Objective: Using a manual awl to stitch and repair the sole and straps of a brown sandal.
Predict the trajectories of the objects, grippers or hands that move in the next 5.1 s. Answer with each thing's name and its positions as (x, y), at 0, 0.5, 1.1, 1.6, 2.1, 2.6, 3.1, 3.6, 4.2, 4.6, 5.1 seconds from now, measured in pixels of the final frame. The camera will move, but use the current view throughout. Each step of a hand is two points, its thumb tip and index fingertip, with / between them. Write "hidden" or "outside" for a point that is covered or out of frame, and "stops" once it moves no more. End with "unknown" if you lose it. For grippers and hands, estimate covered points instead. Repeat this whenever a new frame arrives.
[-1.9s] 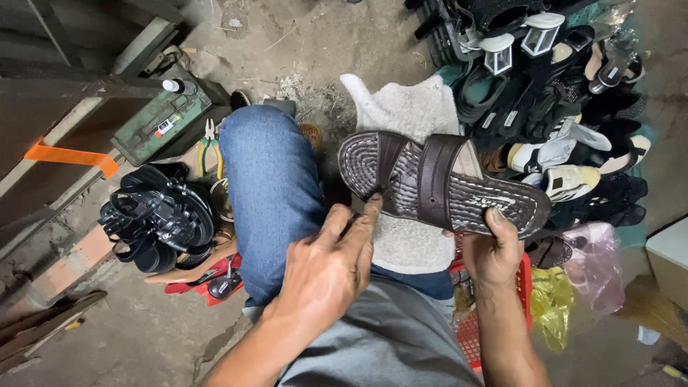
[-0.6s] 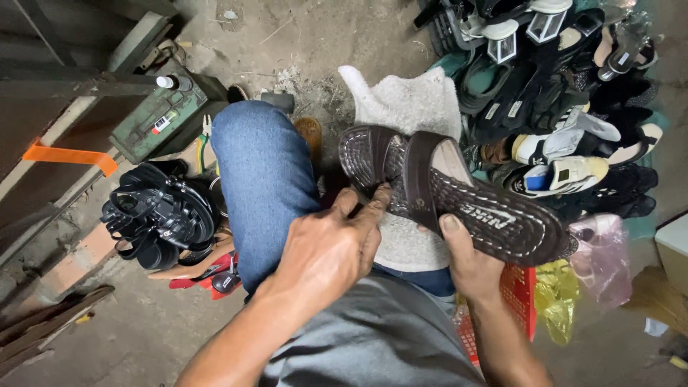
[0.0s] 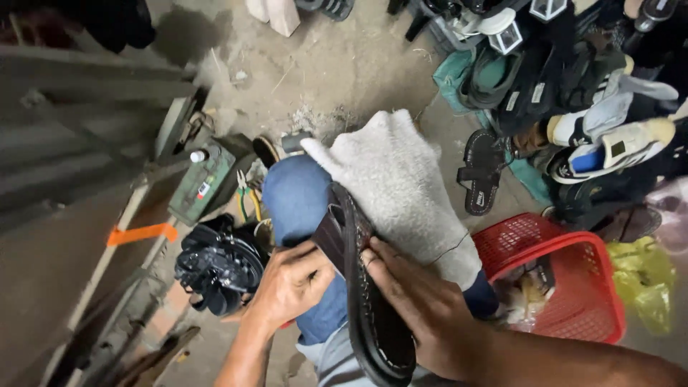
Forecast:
brown two-strap sandal: (365, 285) (367, 285) (365, 283) (345, 292) (363, 287) (361, 279) (366, 278) (373, 271) (367, 261) (366, 259) (358, 259)
wooden-handled stitching awl: hidden hidden hidden hidden hidden hidden hidden (346, 244) (339, 249) (331, 251) (321, 258)
left hand: (329, 268)/(331, 268) (340, 264)/(345, 267) (343, 260)/(354, 261) (321, 281)/(321, 263) (326, 278)/(333, 262) (325, 278)/(334, 256) (336, 258)/(344, 258) (355, 254)/(348, 248) (357, 250)/(325, 264) (324, 256)/(323, 272) (324, 267)/(320, 254)
right hand: (378, 311)/(369, 259) (389, 302)/(375, 256) (386, 308)/(374, 253) (451, 254)/(440, 259) (398, 256)/(390, 241) (425, 272)/(420, 258) (385, 244)/(368, 230) (396, 244)/(345, 222) (398, 251)/(343, 216) (405, 245)/(347, 209) (407, 244)/(339, 213)

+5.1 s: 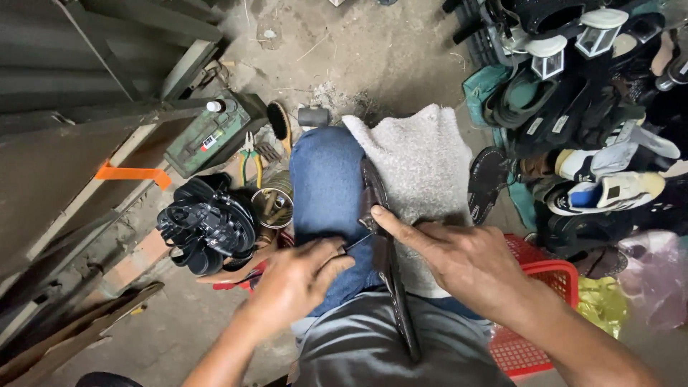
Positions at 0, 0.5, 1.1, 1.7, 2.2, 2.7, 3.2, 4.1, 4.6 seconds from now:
brown two-strap sandal: (387, 258) (388, 264) (395, 254) (382, 258) (388, 249) (384, 251) (385, 249) (400, 239) (409, 232)
wooden-handled stitching awl: (344, 249) (360, 245) (308, 258) (332, 239) (341, 237) (341, 267) (340, 227) (345, 258) (346, 242)
left hand: (346, 260)/(342, 245) (369, 258)/(366, 249) (322, 270)/(304, 273) (322, 237)/(333, 262) (348, 237)/(339, 258) (355, 271)/(345, 272) (366, 230)/(369, 218) (362, 258)/(355, 273) (342, 246)/(349, 236)
right hand: (436, 252)/(379, 209) (423, 259)/(374, 213) (432, 248)/(413, 196) (360, 252)/(359, 212) (364, 224)/(372, 222) (367, 218)/(367, 219) (367, 218)/(366, 216) (413, 247)/(410, 231) (429, 259)/(435, 271)

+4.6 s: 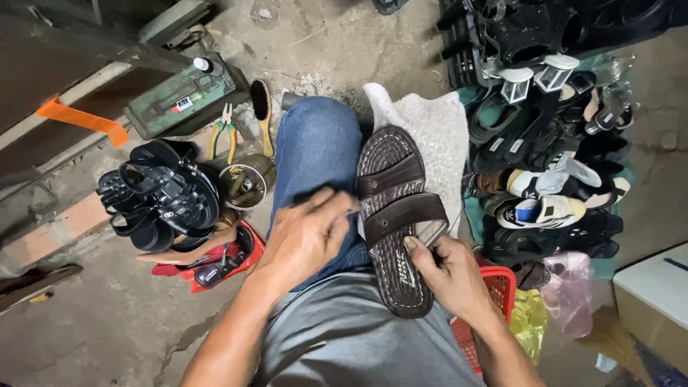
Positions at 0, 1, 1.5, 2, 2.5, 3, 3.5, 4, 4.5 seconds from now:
brown two-strap sandal: (396, 220) (393, 223) (392, 221) (392, 221) (392, 221) (391, 219) (388, 225) (445, 209) (448, 206)
wooden-handled stitching awl: (344, 215) (368, 213) (313, 219) (306, 226) (328, 221) (348, 216) (361, 230) (381, 227) (296, 223)
left hand: (338, 219)/(348, 209) (370, 206)/(368, 210) (334, 226)/(336, 229) (327, 238)/(327, 234) (323, 211)/(321, 228) (362, 215)/(356, 198) (364, 230)/(374, 208) (404, 225)/(411, 203) (311, 229)/(310, 191)
right hand: (413, 247)/(415, 260) (406, 242)/(425, 270) (425, 248)/(428, 248) (472, 230)/(490, 204) (432, 246)/(443, 266) (409, 325)/(428, 225) (404, 332)/(439, 313) (480, 263)/(488, 235) (485, 230)/(469, 221)

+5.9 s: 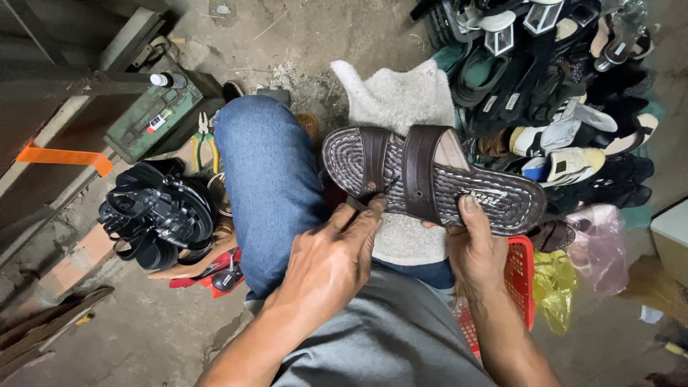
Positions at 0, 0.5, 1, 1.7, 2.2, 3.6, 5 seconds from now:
brown two-strap sandal: (432, 181) (382, 225) (377, 239) (342, 246) (345, 249) (372, 238) (379, 211)
wooden-handled stitching awl: (359, 202) (309, 235) hidden hidden hidden hidden (323, 217)
left hand: (363, 237)/(376, 203) (323, 229)/(344, 206) (340, 228)/(359, 221) (320, 228)/(329, 210) (323, 228)/(328, 226) (350, 234)/(326, 232) (313, 218)/(308, 239)
right hand: (466, 203)/(451, 193) (386, 260)/(396, 214) (387, 283)/(398, 211) (409, 209)/(409, 187) (394, 226)/(397, 214) (410, 219)/(351, 189) (364, 217)/(360, 189)

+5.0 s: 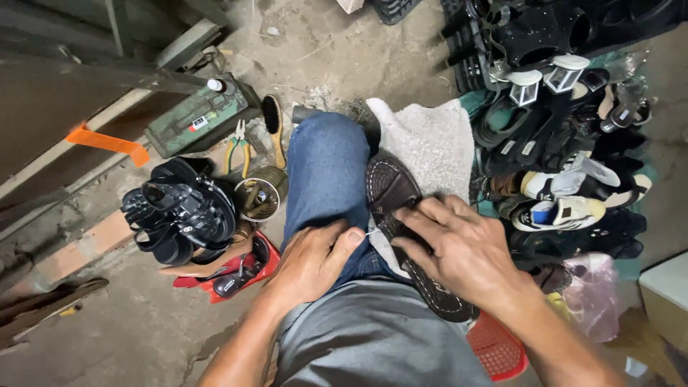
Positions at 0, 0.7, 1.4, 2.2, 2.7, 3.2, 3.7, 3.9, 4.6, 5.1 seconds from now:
brown two-strap sandal: (415, 236) (415, 235) (421, 242) (426, 243) stops
wooden-handled stitching awl: (361, 234) (349, 246) (358, 254) (368, 256) (372, 263) (361, 245) (366, 273) (355, 242) (351, 242) (343, 244)
left hand: (356, 234)/(341, 253) (370, 247)/(362, 225) (378, 250)/(381, 240) (386, 253)/(379, 244) (385, 259)/(387, 256) (370, 244)/(378, 230) (374, 281)/(391, 274) (384, 249)/(373, 251) (379, 237)/(378, 235) (367, 244)/(371, 237)
right hand: (403, 240)/(402, 213) (432, 271)/(454, 213) (457, 296)/(450, 266) (461, 298)/(457, 268) (464, 298)/(461, 268) stops

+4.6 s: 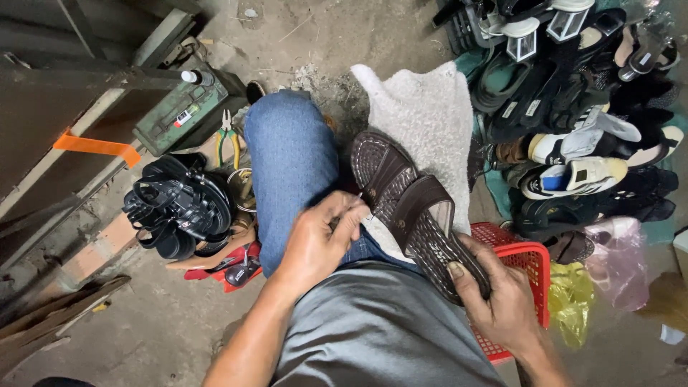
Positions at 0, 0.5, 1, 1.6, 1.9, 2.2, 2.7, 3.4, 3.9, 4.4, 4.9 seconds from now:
brown two-strap sandal: (418, 217) (419, 213) (420, 214) (420, 213) (420, 213) (422, 211) (418, 213) (420, 213) (419, 217) (393, 213) (361, 214)
wooden-handled stitching awl: (335, 223) (327, 225) (325, 219) (362, 238) (363, 224) (355, 234) (362, 225) (362, 225) (357, 226) (295, 217) (293, 221)
left hand: (363, 213)/(364, 212) (351, 222)/(356, 215) (343, 213)/(341, 182) (386, 247)/(394, 246) (377, 225)/(363, 174) (375, 235)/(359, 253) (376, 224)/(360, 223) (373, 223)/(360, 224) (369, 221)/(364, 218) (321, 211)/(324, 219) (288, 190)/(296, 201)
right hand: (458, 270)/(462, 239) (460, 269)/(461, 238) (462, 266)/(462, 236) (461, 265)/(460, 236) (462, 267)/(462, 238) (464, 267)/(465, 238) (456, 269)/(459, 240) (459, 270)/(459, 240) (458, 279)/(463, 244) (425, 255)/(416, 204) (519, 211)/(502, 199)

